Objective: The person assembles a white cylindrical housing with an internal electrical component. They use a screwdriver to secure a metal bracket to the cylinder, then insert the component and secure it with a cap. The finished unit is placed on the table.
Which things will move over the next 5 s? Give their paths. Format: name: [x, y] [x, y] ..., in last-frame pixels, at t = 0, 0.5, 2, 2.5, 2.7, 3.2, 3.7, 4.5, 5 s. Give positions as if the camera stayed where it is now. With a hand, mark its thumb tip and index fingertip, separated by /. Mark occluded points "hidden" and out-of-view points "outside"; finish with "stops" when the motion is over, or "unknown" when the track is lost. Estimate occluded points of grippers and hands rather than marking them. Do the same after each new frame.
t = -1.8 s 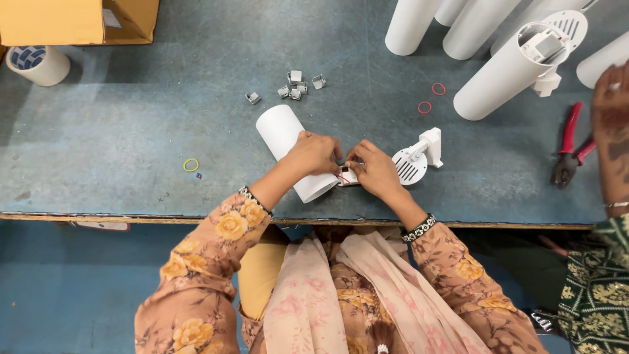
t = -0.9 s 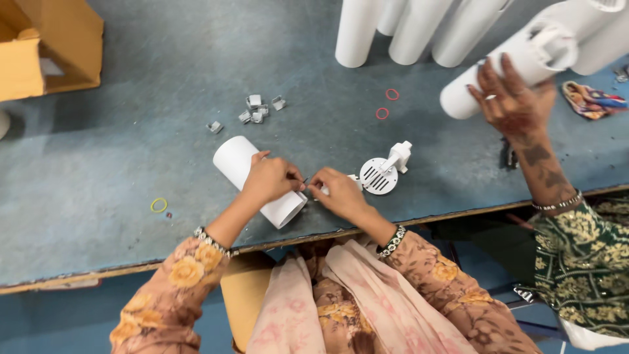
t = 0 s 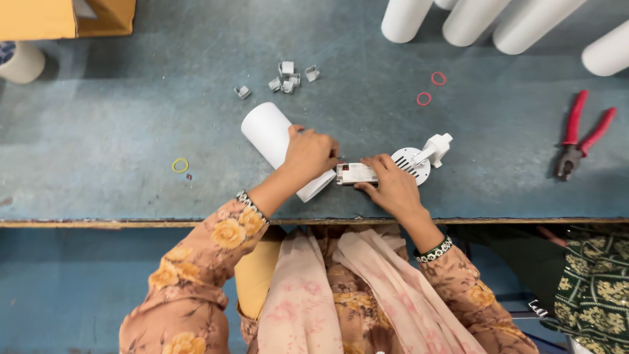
white cylindrical housing: [287, 151] [289, 152] [290, 153] [293, 153] [295, 155] [306, 157] [295, 158] [297, 156] [299, 155]
left hand: [333, 161]/[331, 159] [332, 168]/[330, 163] [337, 168]/[332, 159] [337, 161]/[335, 155] [340, 166]/[338, 160] [354, 171]/[354, 161] [337, 163]/[338, 159] [340, 162]/[339, 159] [344, 162]/[343, 158]
right hand: [357, 186]/[365, 160] [355, 186]/[364, 160] [359, 183]/[369, 159] [359, 184]/[370, 161] [395, 158]/[397, 138] [435, 129]/[415, 154] [414, 124]/[392, 150] [396, 131]/[382, 156] [392, 133]/[380, 157]

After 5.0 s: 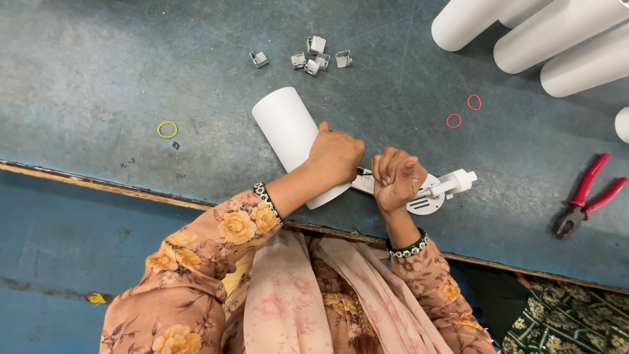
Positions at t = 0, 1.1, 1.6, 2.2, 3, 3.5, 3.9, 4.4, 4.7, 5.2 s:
small red-handled screwdriver: [375, 174] [376, 174] [396, 212] [417, 254] [419, 295] hidden hidden hidden hidden hidden
left hand: [347, 167]/[347, 162] [348, 168]/[348, 161] [354, 168]/[355, 161] [249, 244]/[235, 220] [237, 212]/[238, 200] [185, 248]/[183, 238] [221, 234]/[221, 221] [344, 168]/[341, 163] [341, 177]/[335, 165] [345, 171]/[347, 166]
right hand: [416, 161]/[392, 179] [412, 164]/[391, 182] [425, 158]/[401, 176] [461, 228]/[445, 250] [452, 262]/[441, 283] [405, 227]/[401, 249] [422, 225]/[415, 242] [378, 221]/[383, 206] [366, 200]/[369, 188] [360, 196]/[368, 176]

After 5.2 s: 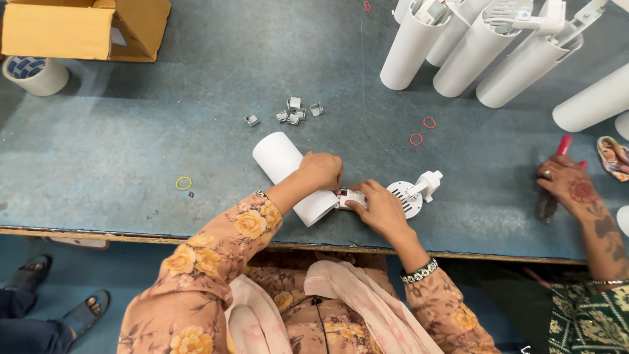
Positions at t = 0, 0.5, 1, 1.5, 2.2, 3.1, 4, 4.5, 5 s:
small red-handled screwdriver: hidden hidden hidden [372, 193] [357, 190] [355, 191] [358, 159] [353, 139] [353, 139]
small gray terminal cover clip: [253, 120] [253, 120] [253, 120] [253, 120] [253, 120] [253, 120] [253, 120] [278, 117] [358, 205]
left hand: [333, 190]/[334, 185] [333, 193]/[333, 187] [337, 194]/[337, 185] [333, 192]/[334, 185] [335, 191]/[335, 185] [338, 188]/[340, 182] [256, 152]/[256, 143] [281, 115]/[279, 111] [363, 196]/[367, 199]
right hand: [348, 205]/[351, 188] [344, 215]/[349, 192] [345, 215]/[350, 192] [410, 167]/[391, 191] [377, 162]/[367, 187] [381, 164]/[369, 187] [345, 180]/[344, 177] [380, 229]/[380, 221] [360, 215]/[366, 196]

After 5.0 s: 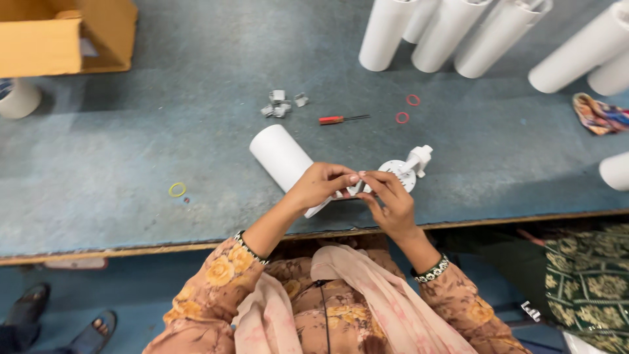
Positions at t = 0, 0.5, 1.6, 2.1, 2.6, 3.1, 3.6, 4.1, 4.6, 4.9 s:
white cylindrical housing: [291, 169] [291, 174] [291, 177] [291, 174] [290, 173] [290, 173] [295, 173] [302, 169] stops
small gray terminal cover clip: [356, 185] [349, 185] hidden [333, 186] [334, 187] [333, 188] [332, 191] hidden hidden hidden
left hand: [359, 175]/[363, 179] [303, 228]/[327, 185] [302, 232]/[326, 189] [299, 230]/[323, 189] [297, 230]/[323, 189] [298, 229]/[324, 188] [292, 223]/[329, 194] [302, 221]/[333, 191] stops
right hand: [358, 194]/[362, 174] [353, 192]/[346, 176] [339, 194]/[331, 186] [339, 194]/[330, 185] [340, 191]/[330, 182] [338, 192]/[329, 182] [336, 197]/[327, 187] stops

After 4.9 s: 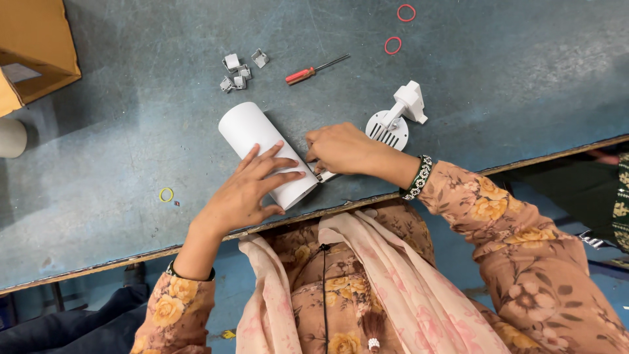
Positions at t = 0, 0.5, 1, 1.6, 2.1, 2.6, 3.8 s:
right hand: [320, 173]/[310, 163] [320, 173]/[314, 163] [320, 166]/[319, 161] [326, 169]/[316, 162] [326, 172]/[316, 164] [329, 167]/[323, 164] [326, 166]/[325, 163]

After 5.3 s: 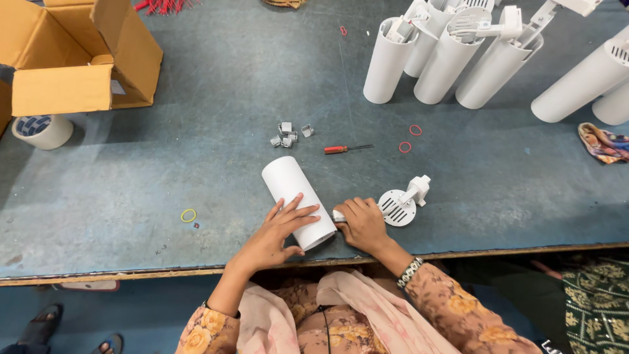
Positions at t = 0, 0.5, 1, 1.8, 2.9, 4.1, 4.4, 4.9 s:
white cylindrical housing: [299, 203] [300, 200] [300, 200] [300, 200] [322, 234] [346, 287] [348, 267] [360, 284]
white rectangular LED driver: [353, 213] [354, 211] [355, 213] [356, 216] [390, 209] [411, 241] [416, 247] [425, 263]
white vented cap with mounting arm: [399, 206] [399, 206] [399, 206] [399, 206] [415, 216] [420, 234] [415, 219] [427, 226]
small gray terminal cover clip: hidden hidden hidden hidden [368, 210] [396, 260] [389, 261] [394, 268]
left hand: [303, 257]/[321, 217] [273, 215]/[273, 206] [282, 220]/[282, 211] [284, 223]/[283, 215] [334, 258]/[340, 203] [336, 282]/[353, 235] [355, 306]/[342, 232] [363, 327]/[349, 244]
right hand: [334, 222]/[336, 208] [338, 221]/[336, 207] [339, 221]/[339, 208] [339, 229]/[341, 205] [413, 214]/[403, 197] [398, 215]/[403, 216] [415, 224]/[426, 226] [420, 255]/[432, 252]

